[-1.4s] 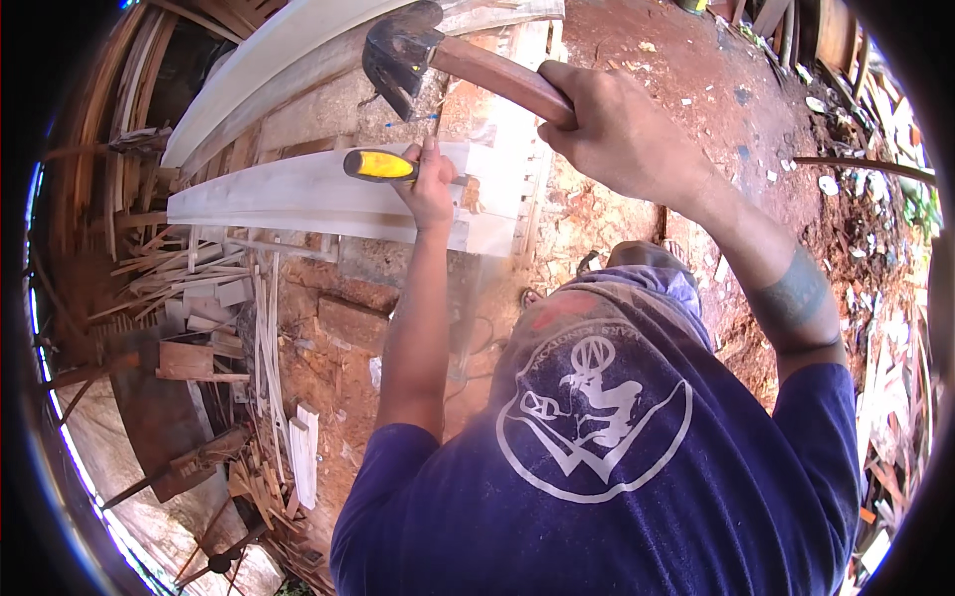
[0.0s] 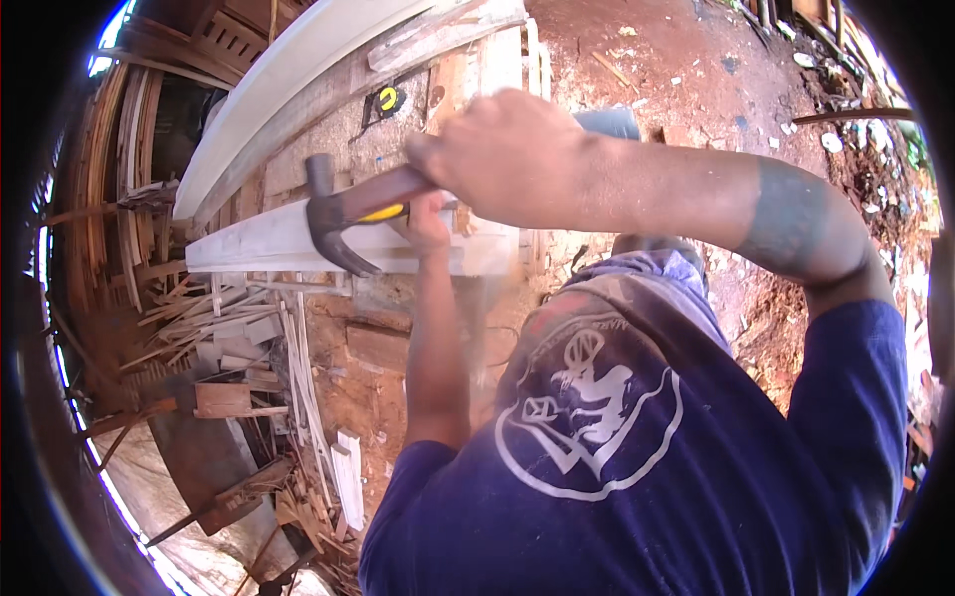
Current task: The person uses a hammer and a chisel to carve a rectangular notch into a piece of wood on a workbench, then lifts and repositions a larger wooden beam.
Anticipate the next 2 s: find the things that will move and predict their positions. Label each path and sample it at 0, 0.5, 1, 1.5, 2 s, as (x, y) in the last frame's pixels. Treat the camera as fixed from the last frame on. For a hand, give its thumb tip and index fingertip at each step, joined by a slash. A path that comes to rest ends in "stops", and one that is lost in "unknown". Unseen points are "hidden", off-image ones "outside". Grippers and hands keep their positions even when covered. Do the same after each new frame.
claw hammer with wooden handle: (380, 192) (236, 140) (525, 105) (687, 213) (692, 247)
chisel with yellow and black handle: (397, 213) (396, 206) (406, 260) (555, 223) (553, 219)
left hand: (414, 185)/(413, 184) (419, 172)/(424, 184) (425, 213)/(425, 231) (552, 216)/(551, 208) (554, 218)/(548, 213)
right hand: (443, 175)/(430, 148) (404, 134)/(373, 96) (587, 157)/(587, 145) (659, 239)/(671, 247) (667, 273)/(674, 276)

